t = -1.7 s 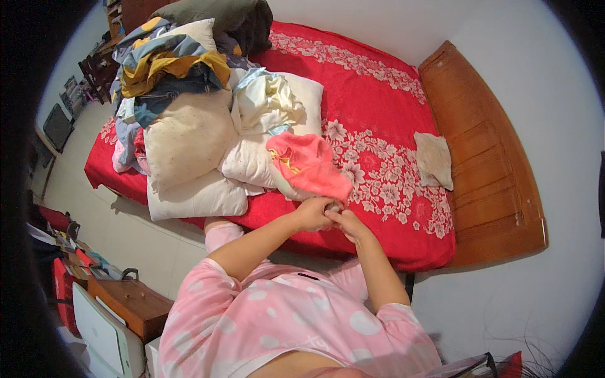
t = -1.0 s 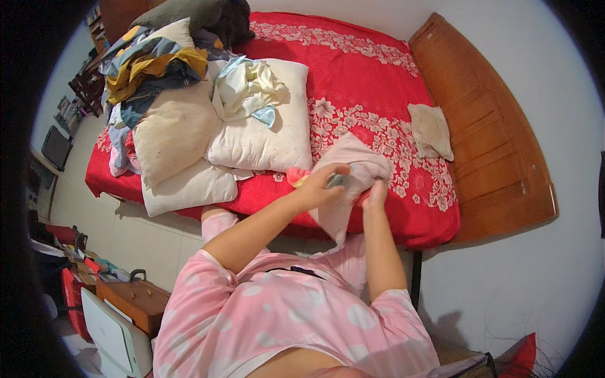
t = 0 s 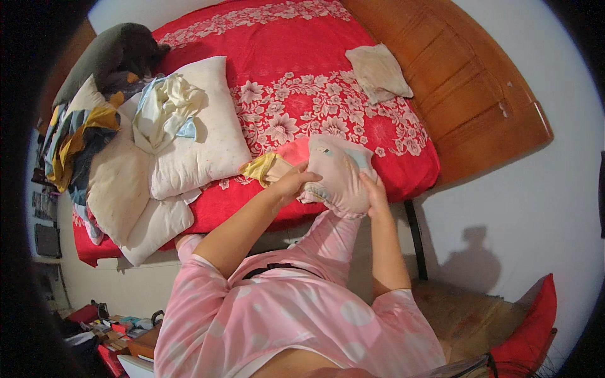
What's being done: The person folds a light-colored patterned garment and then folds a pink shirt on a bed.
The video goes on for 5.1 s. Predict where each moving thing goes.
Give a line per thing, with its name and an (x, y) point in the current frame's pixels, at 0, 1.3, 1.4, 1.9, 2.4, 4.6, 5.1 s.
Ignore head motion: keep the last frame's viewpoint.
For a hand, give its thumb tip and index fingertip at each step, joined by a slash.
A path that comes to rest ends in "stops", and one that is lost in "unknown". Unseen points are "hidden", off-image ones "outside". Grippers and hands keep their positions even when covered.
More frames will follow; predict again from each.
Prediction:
small pale patterned pillow: (338, 173) (342, 197) (342, 196) (339, 203) (343, 203) (324, 210) (340, 202)
pink and yellow pillowcase: (284, 161) (284, 161) (284, 161) (303, 165) (312, 164) (320, 170) (330, 165)
left hand: (321, 179)/(323, 171) (338, 217)/(335, 202) (340, 220)/(337, 208) (289, 168)/(291, 154) (287, 150)/(286, 144) (299, 185)/(292, 173) (320, 208)/(316, 197)
right hand: (360, 176)/(361, 170) (335, 200)/(353, 192) (334, 198)/(353, 192) (343, 197)/(355, 192) (347, 198)/(358, 194) (340, 195)/(344, 188) (361, 179)/(361, 174)

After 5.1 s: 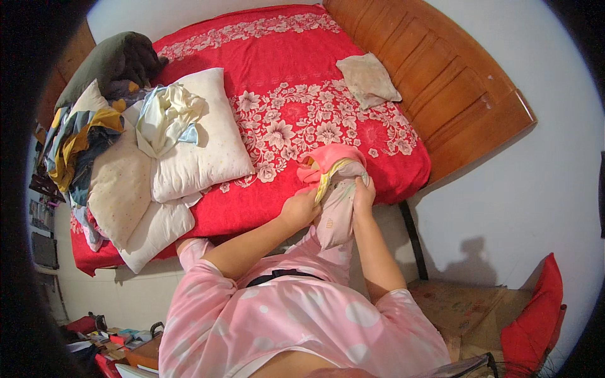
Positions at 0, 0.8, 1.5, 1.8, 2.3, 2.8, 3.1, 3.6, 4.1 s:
small pale patterned pillow: (338, 201) (331, 208) (324, 214) (336, 211) (325, 218) (325, 227) (328, 229) (331, 230) (325, 237)
pink and yellow pillowcase: (328, 163) (328, 169) (327, 175) (340, 171) (329, 174) (327, 179) (328, 181) (327, 184) (323, 190)
left hand: (320, 206)/(315, 196) (311, 180)/(313, 169) (305, 197)/(303, 190) (318, 206)/(314, 194) (313, 203)/(312, 191) (329, 202)/(327, 194) (331, 207)/(331, 200) (331, 214)/(333, 208) (309, 221)/(308, 219)
right hand: (357, 178)/(357, 174) (329, 211)/(327, 195) (339, 199)/(343, 191) (363, 185)/(366, 176) (327, 201)/(339, 185) (328, 211)/(332, 198) (337, 202)/(346, 199) (357, 200)/(359, 191) (349, 219)/(353, 200)

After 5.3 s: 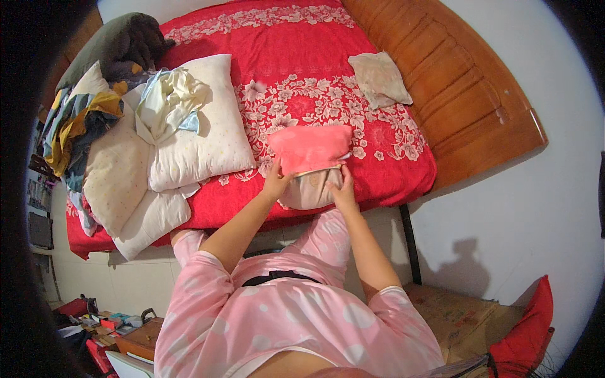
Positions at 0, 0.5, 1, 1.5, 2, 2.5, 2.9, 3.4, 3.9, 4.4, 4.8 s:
small pale patterned pillow: (310, 188) (312, 186) (316, 187) (312, 185) (312, 179) (318, 184) (331, 171) (328, 137) (312, 182) (312, 184) (311, 187)
pink and yellow pillowcase: (311, 151) (307, 151) (311, 151) (308, 150) (308, 150) (309, 154) (310, 150) (308, 164) stops
left hand: (293, 178)/(282, 161) (285, 204)/(279, 198) (292, 204)/(289, 199) (295, 189)/(297, 190) (317, 205)/(314, 193) (293, 194)/(287, 185) (304, 195)/(297, 178) (293, 178)/(297, 164) (276, 199)/(270, 184) (283, 187)/(284, 179) (277, 203)/(278, 199)
right hand: (328, 183)/(344, 167) (331, 198)/(344, 188) (339, 199)/(341, 195) (332, 195)/(336, 186) (316, 202)/(329, 183) (327, 195)/(337, 184) (346, 182)/(347, 176) (329, 152)/(337, 142) (310, 203)/(319, 194) (307, 207)/(316, 199) (306, 207)/(314, 197)

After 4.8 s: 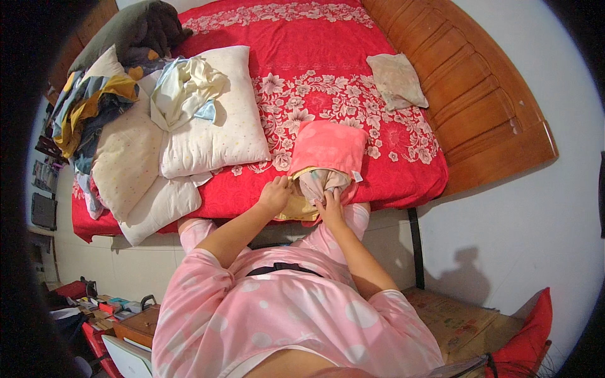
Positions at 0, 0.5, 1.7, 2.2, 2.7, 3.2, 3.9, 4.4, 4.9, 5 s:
small pale patterned pillow: (322, 182) (325, 179) (326, 174) (345, 183) (349, 187) (341, 184) (340, 184) (339, 183) (344, 182) (346, 183)
left hand: (288, 197)/(288, 193) (306, 220)/(311, 211) (292, 184)/(287, 171) (295, 174)/(297, 175) (292, 174)/(292, 175) (295, 177)/(295, 177) (295, 176)/(295, 177) (299, 177)/(299, 179) (300, 169)/(302, 171) (297, 169)/(299, 172)
right hand: (316, 202)/(325, 193) (318, 195)/(321, 189) (345, 188)/(346, 179) (311, 181)/(313, 175) (319, 176)/(320, 172) (303, 183)/(301, 175) (301, 182)/(303, 178) (301, 182)/(304, 182) (309, 175)/(310, 176) (315, 177)/(316, 179)

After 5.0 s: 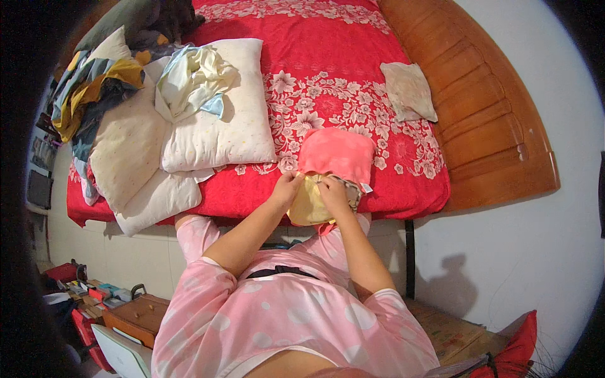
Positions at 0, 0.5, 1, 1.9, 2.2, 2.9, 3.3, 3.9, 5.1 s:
pink and yellow pillowcase: (332, 170) (330, 175) (327, 176) (326, 176) (325, 177) (349, 168) (330, 159) (320, 174) (313, 171)
left hand: (303, 173)/(304, 176) (294, 172)/(296, 174) (289, 172)/(289, 176) (283, 174)/(282, 178) (283, 178)/(282, 181) (285, 177)/(286, 178) (276, 178)/(277, 177) (287, 180)/(279, 167) (288, 174)/(277, 158)
right hand: (321, 184)/(321, 185) (358, 193)/(356, 195) (359, 196)/(359, 195) (359, 197)/(359, 201) (365, 189)/(362, 191) (365, 154)/(359, 152) (304, 162)/(305, 149) (348, 174)/(359, 174) (328, 186)/(345, 167)

